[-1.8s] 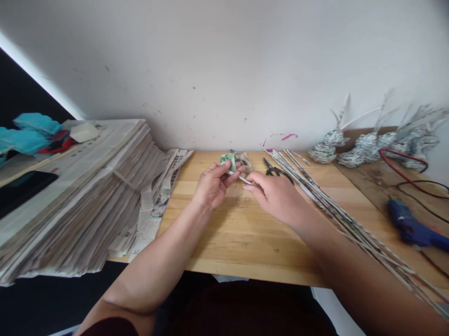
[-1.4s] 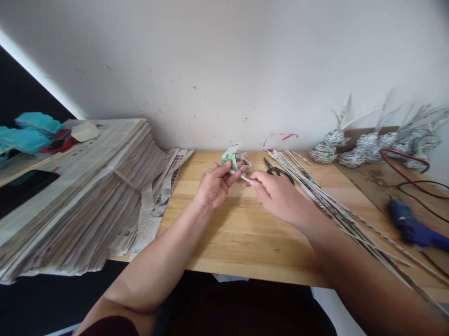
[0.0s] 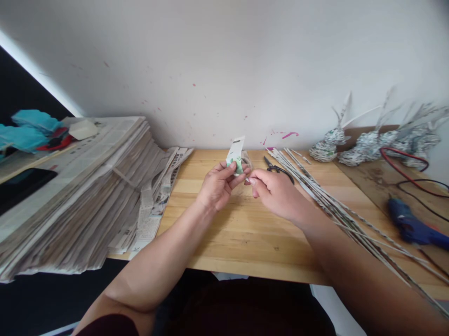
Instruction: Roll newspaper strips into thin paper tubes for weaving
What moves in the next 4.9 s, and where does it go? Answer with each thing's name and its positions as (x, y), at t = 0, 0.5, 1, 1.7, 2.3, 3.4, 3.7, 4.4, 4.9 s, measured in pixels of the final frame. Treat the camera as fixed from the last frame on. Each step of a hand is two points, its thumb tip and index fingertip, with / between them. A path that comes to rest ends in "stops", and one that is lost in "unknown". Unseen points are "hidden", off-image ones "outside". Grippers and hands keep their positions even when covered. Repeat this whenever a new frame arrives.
rolled newspaper tube: (248, 179) (245, 172) (244, 173) (248, 171) (249, 172) (247, 179) (244, 176) (250, 170) (249, 170)
left hand: (237, 163)/(237, 164) (241, 166)/(240, 166) (240, 163)/(235, 163) (250, 177)/(248, 174) (250, 179)/(246, 175) (241, 180)/(243, 175) (240, 180)/(241, 174) (248, 178)/(247, 170) (250, 177)/(245, 173)
right hand: (252, 179)/(251, 189) (250, 181)/(246, 173) (250, 179)/(249, 180) (253, 177)/(253, 178) (251, 180)/(253, 180) (251, 184)/(246, 181) (250, 182)/(246, 182) (252, 177)/(255, 177) (251, 178)/(252, 179)

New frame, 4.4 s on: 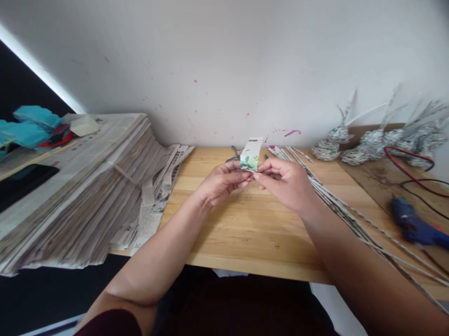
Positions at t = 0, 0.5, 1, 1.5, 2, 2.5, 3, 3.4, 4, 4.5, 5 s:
rolled newspaper tube: (251, 168) (250, 168) (251, 168) (251, 168) (247, 171) (244, 168) (246, 172) (248, 174) (248, 174) (247, 175) (251, 178)
left hand: (250, 176)/(249, 167) (251, 175)/(247, 170) (250, 172)/(246, 171) (253, 175)/(249, 171) (247, 168)/(241, 168) (243, 168)/(243, 167) (244, 168)/(244, 166) (244, 167)/(244, 166) (243, 164)/(242, 164) (244, 165)/(242, 163) (240, 163)/(242, 163)
right hand: (254, 175)/(256, 175) (253, 176)/(253, 177) (251, 176)/(254, 178) (253, 176)/(255, 177) (254, 176)/(249, 175) (254, 178)/(245, 175) (254, 177)/(249, 178) (256, 177)/(252, 176) (256, 178)/(259, 186) (255, 179)/(256, 185) (254, 182)/(254, 179)

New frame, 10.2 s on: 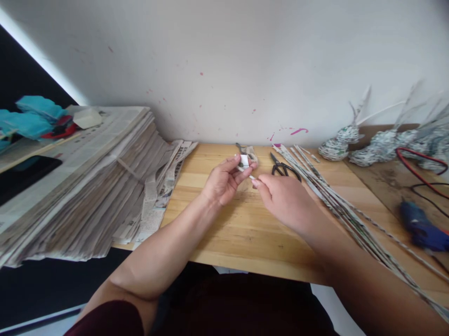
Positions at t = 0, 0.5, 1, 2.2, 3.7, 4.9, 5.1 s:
rolled newspaper tube: (253, 177) (252, 177) (252, 175) (252, 175) (257, 169) (264, 184) (274, 197)
left hand: (239, 157)/(244, 159) (240, 156)/(243, 157) (237, 156)/(241, 158) (237, 154)/(240, 156) (243, 159)/(243, 154) (244, 159)/(247, 157) (237, 155)/(239, 152)
right hand: (256, 180)/(259, 189) (255, 180)/(257, 182) (254, 179)/(259, 188) (258, 178)/(255, 190) (262, 174)/(265, 183) (269, 183)/(264, 195) (271, 203)/(270, 209)

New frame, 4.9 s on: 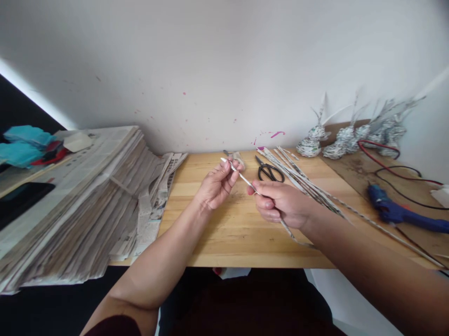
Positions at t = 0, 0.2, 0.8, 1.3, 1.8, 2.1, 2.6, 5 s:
rolled newspaper tube: (249, 184) (258, 194) (275, 213) (278, 229) (285, 227) (273, 227) (277, 231) (280, 232)
blue hot glue gun: (395, 211) (395, 211) (395, 211) (390, 208) (395, 209) (396, 204) (333, 192) (380, 189)
left hand: (230, 163)/(231, 161) (223, 160)/(224, 157) (224, 162)/(225, 159) (222, 162)/(224, 162) (230, 171)/(232, 164) (238, 173)/(239, 165) (250, 180)/(249, 170) (257, 185)/(253, 176)
right hand: (252, 182)/(250, 193) (256, 199)/(257, 205) (276, 217)/(272, 233) (396, 204)/(392, 201) (404, 217)/(396, 200) (393, 208)/(403, 205) (323, 210)/(332, 218) (392, 196)/(382, 180)

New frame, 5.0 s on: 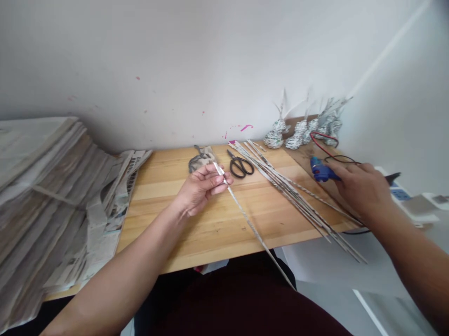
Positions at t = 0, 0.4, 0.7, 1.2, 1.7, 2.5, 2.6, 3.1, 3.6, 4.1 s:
rolled newspaper tube: (249, 221) (252, 225) (253, 225) (248, 222) (246, 217) (247, 220) (248, 220) (253, 221) (261, 227) (251, 227)
blue hot glue gun: (326, 172) (325, 170) (323, 175) (318, 179) stops
left hand: (225, 178)/(222, 169) (225, 178)/(221, 170) (225, 179)/(222, 170) (223, 178)/(221, 168) (219, 174)/(215, 163) (220, 175)/(216, 165) (220, 176)/(216, 165) (218, 173)/(215, 162) stops
right hand: (333, 177)/(327, 165) (334, 174)/(326, 166) (339, 182)/(324, 167) (237, 178)/(228, 172) (224, 173)/(218, 167) (223, 172)/(216, 175) (224, 173)/(215, 175) (222, 184)/(213, 170) (224, 185)/(215, 169) (222, 186)/(216, 168)

